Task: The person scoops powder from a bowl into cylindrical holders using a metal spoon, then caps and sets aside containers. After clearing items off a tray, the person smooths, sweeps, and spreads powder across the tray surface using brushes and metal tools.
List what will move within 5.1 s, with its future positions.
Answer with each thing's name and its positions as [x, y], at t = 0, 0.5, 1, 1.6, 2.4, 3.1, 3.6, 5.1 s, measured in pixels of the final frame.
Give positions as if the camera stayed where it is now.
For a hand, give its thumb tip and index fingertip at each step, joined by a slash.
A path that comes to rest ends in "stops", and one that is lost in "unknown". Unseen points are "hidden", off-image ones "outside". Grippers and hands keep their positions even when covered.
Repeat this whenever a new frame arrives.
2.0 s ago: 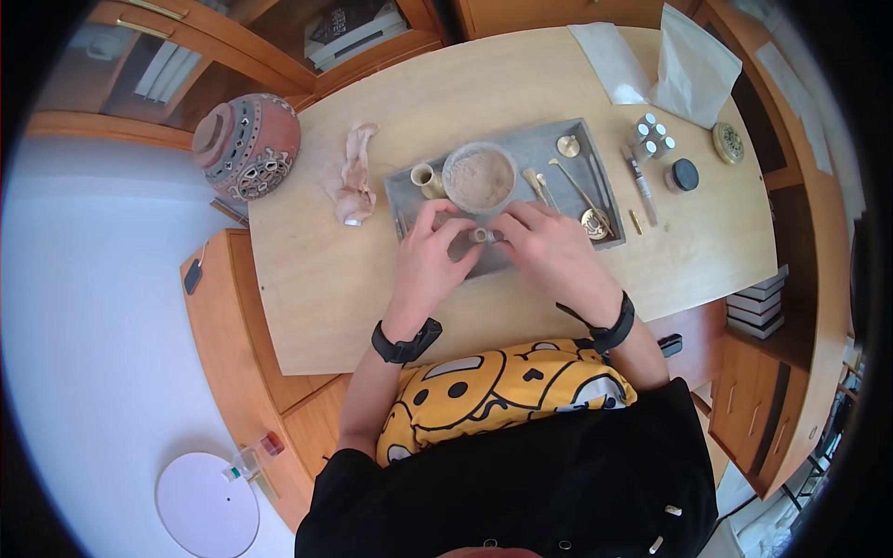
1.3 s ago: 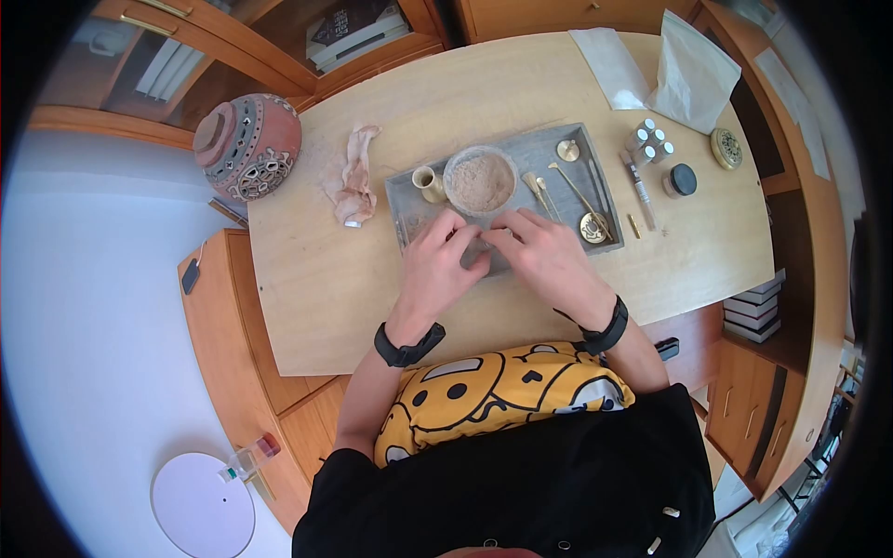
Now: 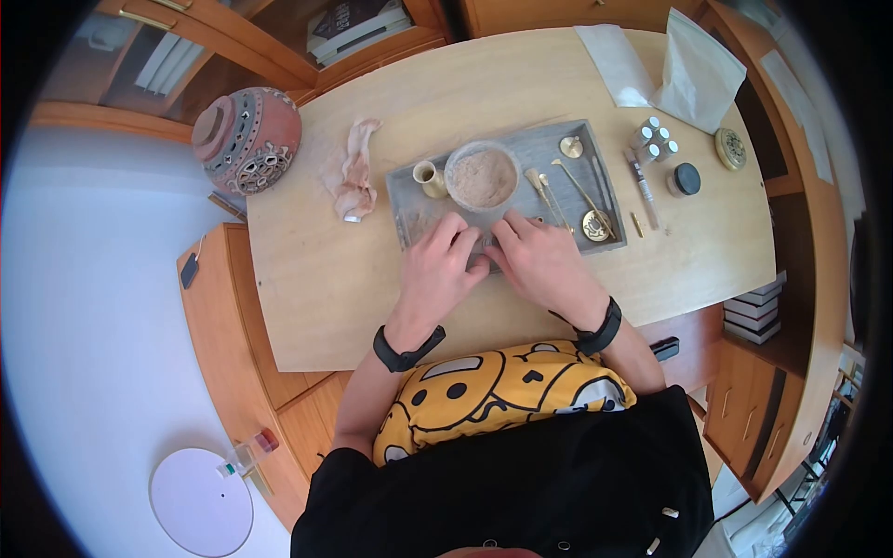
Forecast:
small glass vial of powder: [483, 243] [488, 241] [481, 247] [474, 254] [585, 201] [660, 167] stops
silver vial cap: hidden [504, 234] [498, 240] hidden hidden [667, 163] stops
left hand: [477, 260]/[475, 240] [436, 237]/[421, 223] [447, 246]/[434, 237] [471, 266]/[465, 245] [433, 257]/[416, 258] [421, 255]/[423, 227] [442, 268]/[435, 229] [455, 332]/[473, 291]
right hand: [493, 252]/[509, 241] [506, 234]/[523, 232] [503, 239]/[517, 233] [495, 250]/[506, 241] [675, 174]/[685, 177] [591, 191]/[604, 196] [448, 289]/[430, 265] [571, 285]/[568, 250]

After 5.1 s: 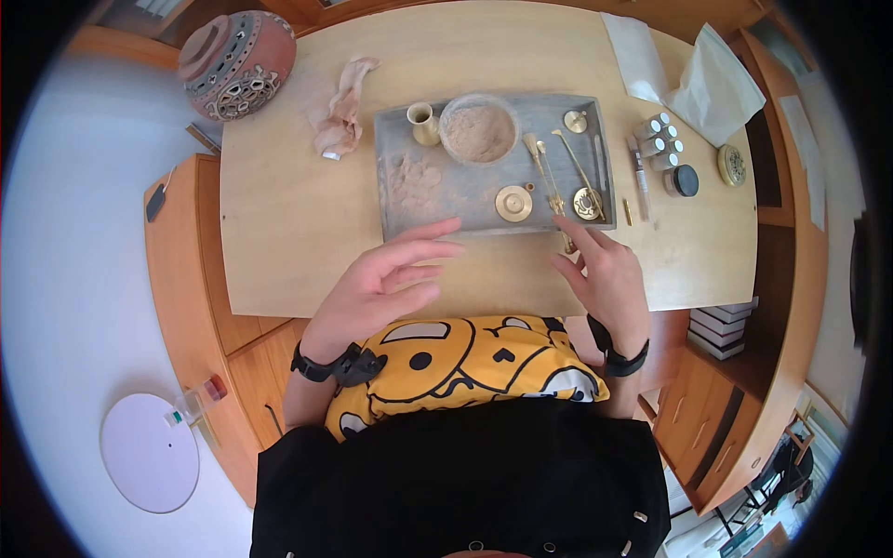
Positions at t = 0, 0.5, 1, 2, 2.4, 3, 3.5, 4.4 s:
round brass tamper: [575, 121] [575, 121] [575, 121] [575, 121] [575, 121] [575, 121] [575, 121] [650, 193]
long brass spoon: [554, 190] [554, 190] [549, 191] [594, 177] [577, 199] [581, 206] [583, 205] [586, 211]
left hand: [432, 291]/[458, 249] [461, 341]/[479, 313] [483, 286]/[520, 258] [525, 285]/[543, 261] [532, 274]/[530, 267] [533, 275]/[538, 265] [534, 274]/[539, 265] [421, 153]/[410, 124]
right hand: [559, 261]/[561, 224] [562, 245]/[559, 226] [563, 236]/[556, 224] [606, 183]/[600, 171] [591, 232]/[586, 219] [587, 245]/[588, 225] [596, 240]/[602, 217] [660, 186]/[670, 188]

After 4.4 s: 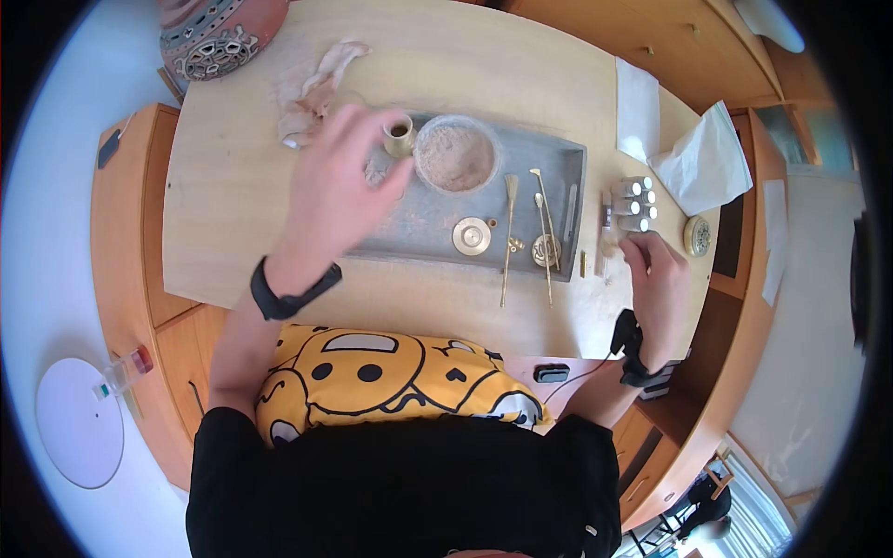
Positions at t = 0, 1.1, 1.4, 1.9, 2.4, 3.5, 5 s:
small brass vase: [399, 137] [438, 153] [541, 226] [529, 213] [503, 183] [485, 142] [699, 270]
round brass tamper: [611, 246] [620, 278] stops
left hand: [406, 165]/[403, 132] [435, 179]/[440, 147] [526, 255]/[551, 239] [523, 223]/[521, 187] [432, 155]/[428, 130] [398, 163]/[397, 126] [408, 171]/[413, 131]
right hand: [625, 244]/[634, 247] [637, 290]/[649, 288] [588, 293]/[607, 277] [499, 258]/[571, 170] [508, 214]/[535, 173] [474, 164]/[494, 134] [700, 288]/[686, 267]

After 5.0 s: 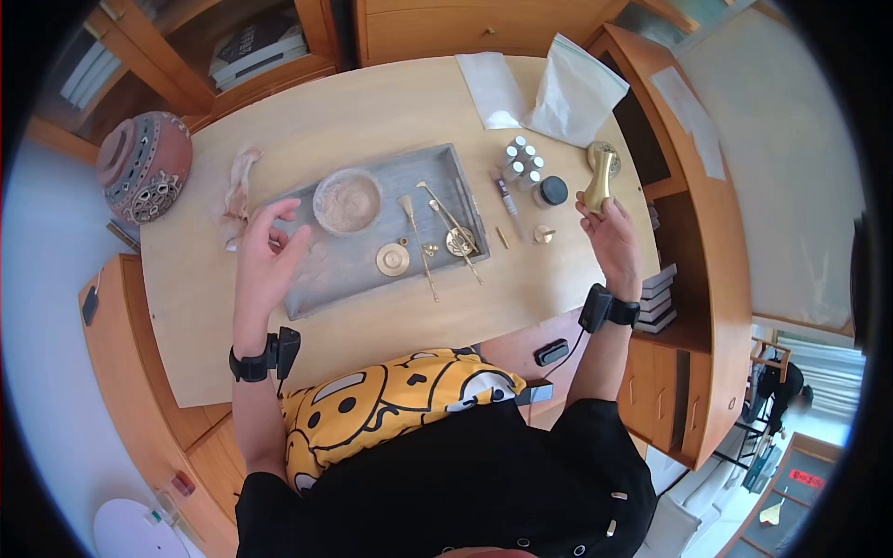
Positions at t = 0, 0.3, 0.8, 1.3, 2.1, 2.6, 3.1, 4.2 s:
small brass vase: [599, 184] [587, 197] [583, 207] stops
brass-handled brush: [421, 248] [421, 248] [421, 248] [421, 248] [422, 233] [516, 233] [513, 242] [519, 253]
long brass spoon: [456, 241] [456, 241] [456, 241] [456, 241] [442, 213] [529, 227] [518, 236] [517, 251]
long brass spatula with angled tip: [449, 216] [449, 216] [449, 216] [449, 216] [446, 205] [520, 225] [514, 230] [522, 231]
left hand: [306, 235]/[298, 204] [308, 235]/[300, 208] [318, 225]/[303, 205] [333, 238]/[326, 217] [435, 261]/[432, 257] [515, 265]/[513, 257] [511, 281]/[501, 280] [380, 275]/[380, 261]
right hand: [609, 199]/[588, 190] [585, 213]/[583, 199] [565, 214]/[579, 205] [567, 240]/[584, 225] [461, 242]/[463, 238] [527, 249]/[529, 249] [520, 256]/[525, 256] [419, 243]/[412, 234]

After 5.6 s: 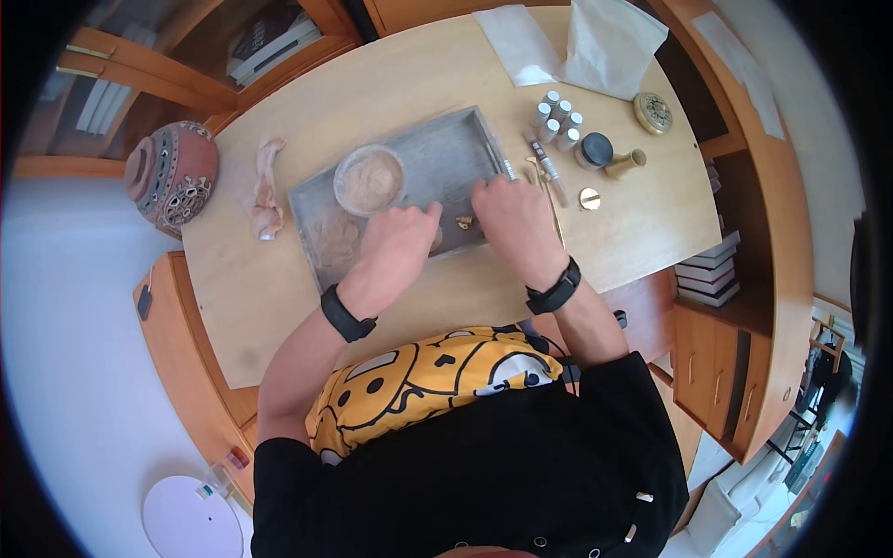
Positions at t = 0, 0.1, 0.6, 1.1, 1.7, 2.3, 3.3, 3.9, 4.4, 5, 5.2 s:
round patterned brass stencil: hidden hidden [550, 202] [566, 215] [580, 227] [580, 227] [580, 227] [580, 227] [580, 227] hidden hidden
round brass dish: [435, 237] [435, 237] hidden hidden hidden hidden [432, 241] [509, 209] [590, 252] [583, 227] [583, 226]
left hand: [417, 236]/[426, 218] [417, 235]/[427, 218] [415, 238]/[424, 221] [414, 242]/[424, 227] [421, 234]/[430, 220] [422, 236]/[427, 225] [426, 248]/[424, 236] [501, 217]/[497, 212] [584, 255]/[580, 249] [482, 298]/[489, 273] [406, 308]/[413, 283]
right hand: [491, 209]/[489, 206] [490, 207]/[488, 208] [559, 209]/[562, 193] [568, 215]/[574, 204] [469, 216]/[470, 219] [471, 217]/[472, 219] [572, 207]/[576, 207] [584, 212]/[587, 206] [588, 261]/[588, 249] [590, 237]/[590, 253] [589, 235]/[596, 247]

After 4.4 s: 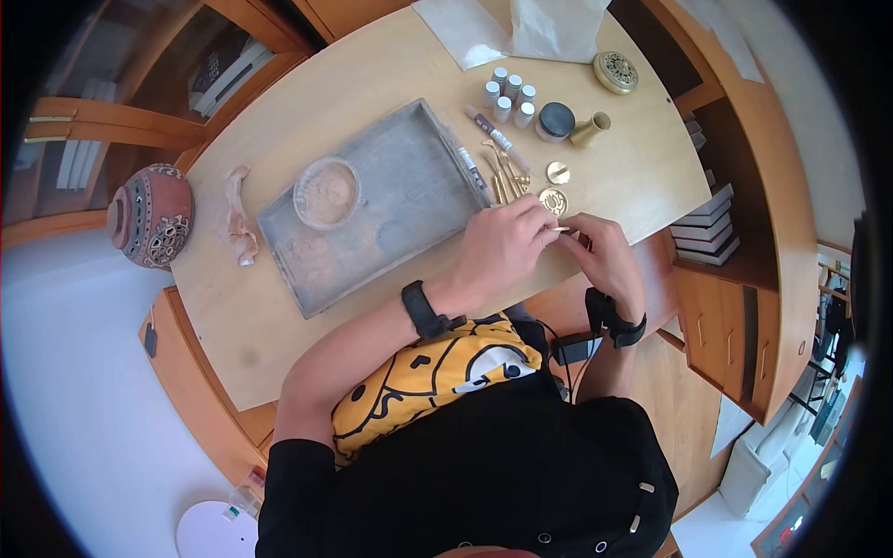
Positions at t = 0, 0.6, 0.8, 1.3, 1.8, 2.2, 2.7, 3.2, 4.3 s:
clear bowl of powder: [326, 194] [326, 194] [326, 194] [326, 194] [337, 186] [326, 193] [327, 193] [315, 162] [331, 103]
round brass dish: [561, 229] [555, 202] stops
left hand: [553, 234]/[547, 228] [446, 295]/[450, 267] [372, 314]/[376, 289] [303, 311]/[296, 294] [286, 314]/[280, 299] [285, 317]/[279, 302] [291, 316]/[281, 297] [292, 316]/[281, 292] [282, 311]/[274, 293]
right hand: [561, 238]/[561, 225] [562, 212]/[567, 229] [562, 210]/[573, 222] [426, 206]/[429, 197] [372, 202]/[381, 191] [366, 201]/[371, 202] [353, 183]/[361, 195] [358, 135]/[364, 156] [359, 94]/[370, 108]

